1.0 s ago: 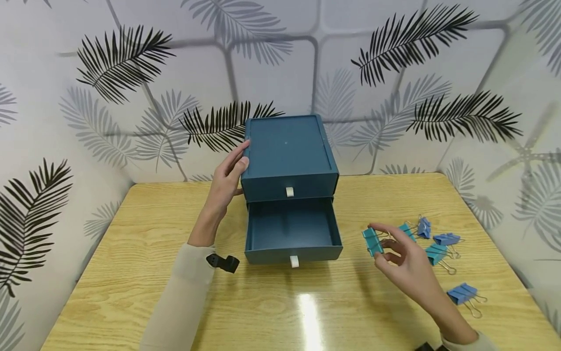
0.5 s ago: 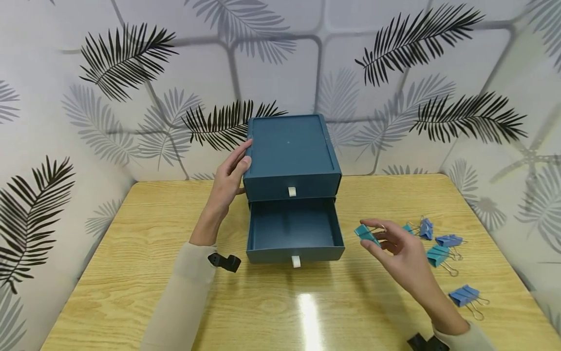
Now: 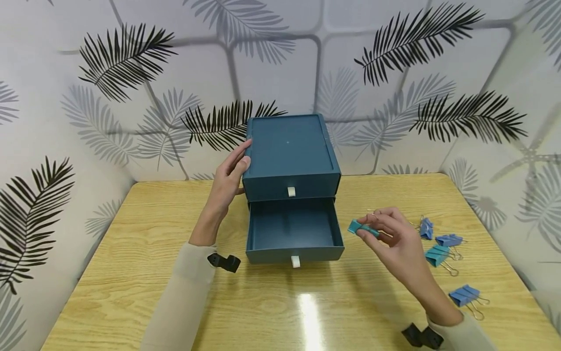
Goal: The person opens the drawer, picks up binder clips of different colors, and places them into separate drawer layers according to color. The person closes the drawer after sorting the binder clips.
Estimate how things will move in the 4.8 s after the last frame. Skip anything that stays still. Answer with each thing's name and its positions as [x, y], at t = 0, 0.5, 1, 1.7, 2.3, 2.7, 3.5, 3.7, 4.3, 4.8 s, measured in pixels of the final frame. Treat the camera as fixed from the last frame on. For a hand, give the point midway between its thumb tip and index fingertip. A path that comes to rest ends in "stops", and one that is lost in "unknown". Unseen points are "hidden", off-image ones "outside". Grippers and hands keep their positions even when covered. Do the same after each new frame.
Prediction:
teal binder clip: [362, 229] [351, 225] [331, 224] [303, 225] [281, 229] [272, 231] [265, 238] stops
right hand: [355, 225] [347, 221] [332, 221] [307, 221] [286, 223] [279, 225] [272, 230] [271, 230] [279, 221] [294, 223]

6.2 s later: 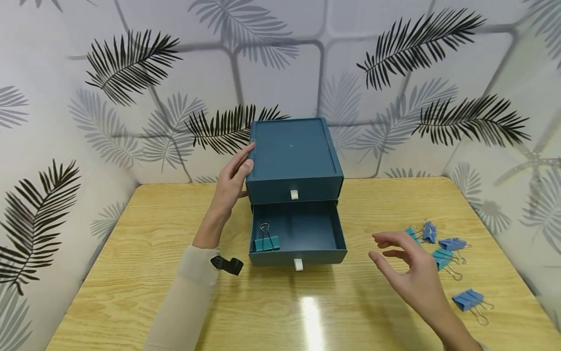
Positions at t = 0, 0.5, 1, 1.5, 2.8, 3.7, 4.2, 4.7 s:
teal binder clip: [411, 236] [411, 236] [411, 236] [411, 236] [407, 237] [405, 235] [404, 233] [397, 230]
right hand: [366, 241] [388, 238] [406, 234] [414, 229] [398, 234] [397, 228] [395, 225] [393, 223]

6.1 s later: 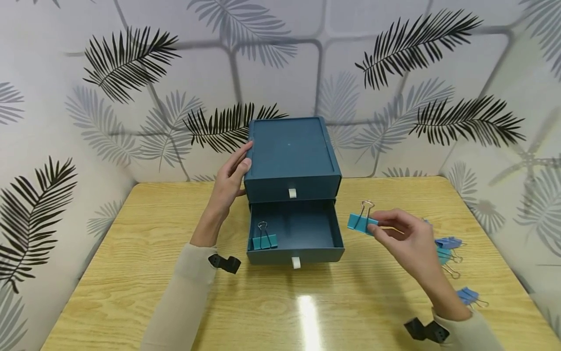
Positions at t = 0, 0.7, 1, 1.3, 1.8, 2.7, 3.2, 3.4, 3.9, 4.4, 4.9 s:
teal binder clip: [362, 225] [340, 227] [329, 226] [319, 227] [305, 226] [290, 233] [292, 240] stops
right hand: [365, 219] [345, 223] [334, 221] [326, 223] [312, 222] [296, 225] [297, 226] [297, 224] [308, 224] [322, 228] [339, 230]

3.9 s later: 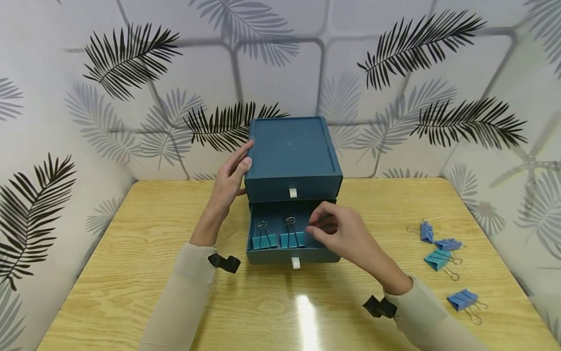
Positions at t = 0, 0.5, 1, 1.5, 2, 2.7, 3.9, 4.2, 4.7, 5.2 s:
teal binder clip: [437, 259] [437, 259] [437, 259] [437, 259] [437, 259] [437, 259] [435, 256] [434, 257] [432, 257] [427, 250]
right hand: [308, 224] [322, 228] [340, 231] [364, 234] [389, 239] [419, 247] [425, 249] [423, 249] [422, 250] [416, 242]

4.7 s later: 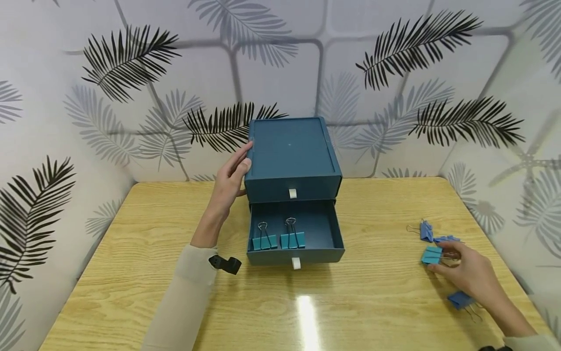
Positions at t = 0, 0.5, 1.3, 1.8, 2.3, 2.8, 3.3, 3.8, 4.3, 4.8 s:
teal binder clip: [431, 255] [426, 248] [409, 240] [405, 236] [395, 240] [384, 239] [369, 231] [352, 229] [336, 225] [323, 225]
right hand: [421, 249] [415, 241] [399, 232] [393, 226] [388, 234] [379, 230] [366, 224] [352, 223] [337, 220] [323, 219]

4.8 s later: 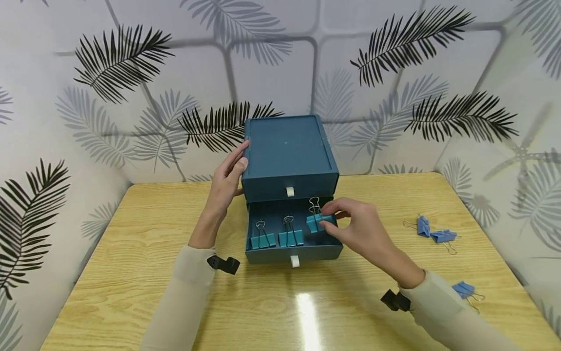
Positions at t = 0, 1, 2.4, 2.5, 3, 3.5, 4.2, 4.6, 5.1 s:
blue drawer with white pull tab: [294, 233] [294, 233] [294, 233] [294, 233] [294, 233] [292, 233] [292, 225] [291, 218] [291, 210]
right hand: [320, 217] [309, 217] [317, 247] [314, 251] [299, 259] [293, 257] [292, 247] [291, 240] [290, 230]

